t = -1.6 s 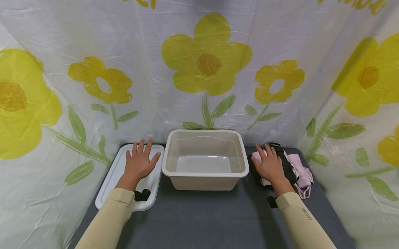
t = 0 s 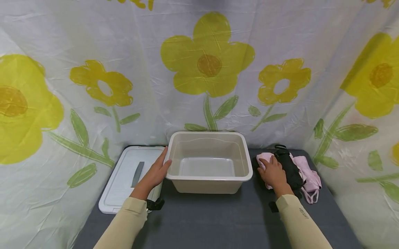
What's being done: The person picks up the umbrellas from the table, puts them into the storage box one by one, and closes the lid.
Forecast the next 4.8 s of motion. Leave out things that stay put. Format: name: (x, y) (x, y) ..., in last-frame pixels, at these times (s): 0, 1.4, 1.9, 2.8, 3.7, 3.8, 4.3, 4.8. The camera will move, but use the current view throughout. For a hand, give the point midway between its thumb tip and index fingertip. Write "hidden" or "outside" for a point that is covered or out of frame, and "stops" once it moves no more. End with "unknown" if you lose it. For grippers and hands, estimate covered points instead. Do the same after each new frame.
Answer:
pink folded umbrella: (267, 167) (267, 165) (268, 164) (263, 157) (248, 149) (246, 148) (235, 147) (224, 146)
right hand: (256, 163) (258, 165) (260, 161) (254, 153) (240, 146) (237, 145) (226, 143) (216, 143)

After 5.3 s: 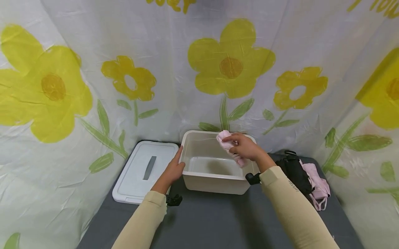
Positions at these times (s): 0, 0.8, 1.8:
pink folded umbrella: (231, 148) (220, 152) (207, 162)
right hand: (222, 145) (211, 152) (199, 160)

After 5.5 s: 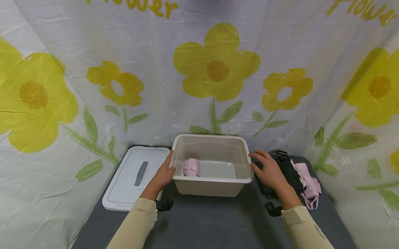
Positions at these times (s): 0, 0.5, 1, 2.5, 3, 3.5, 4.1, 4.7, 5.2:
black folded umbrella with loop strap: (291, 174) (291, 174) (291, 174) (291, 174) (286, 174) (286, 175) (285, 174) (281, 173) (279, 171)
right hand: (246, 160) (255, 161) (262, 163) (278, 174) (276, 174) (277, 175) (276, 174) (272, 171) (270, 170)

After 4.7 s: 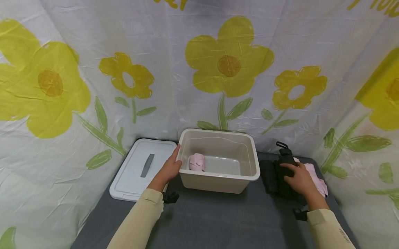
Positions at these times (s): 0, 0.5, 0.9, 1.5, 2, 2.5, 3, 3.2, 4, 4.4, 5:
black folded umbrella with loop strap: (290, 172) (288, 170) (284, 169) (278, 166) (269, 162) (259, 156) (244, 153) (241, 154) (234, 154) (232, 155) (230, 157)
right hand: (279, 170) (277, 169) (274, 167) (266, 164) (259, 162) (248, 156) (236, 156) (233, 156) (224, 156) (222, 156) (218, 156)

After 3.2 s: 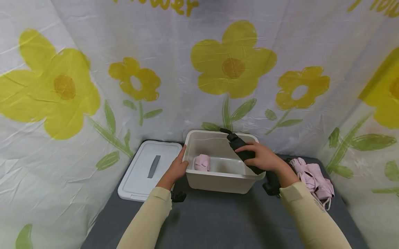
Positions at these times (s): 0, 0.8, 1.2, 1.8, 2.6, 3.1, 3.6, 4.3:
black folded umbrella with loop strap: (246, 153) (238, 153) (237, 154) (235, 157) (231, 161) (228, 162) (224, 163) (217, 164)
right hand: (237, 156) (229, 156) (227, 156) (223, 156) (220, 158) (218, 159) (215, 162) (211, 154)

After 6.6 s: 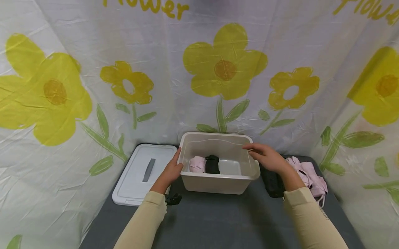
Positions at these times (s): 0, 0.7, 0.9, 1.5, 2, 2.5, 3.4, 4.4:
right hand: (242, 150) (255, 154) (258, 156) (259, 164) (260, 171) stops

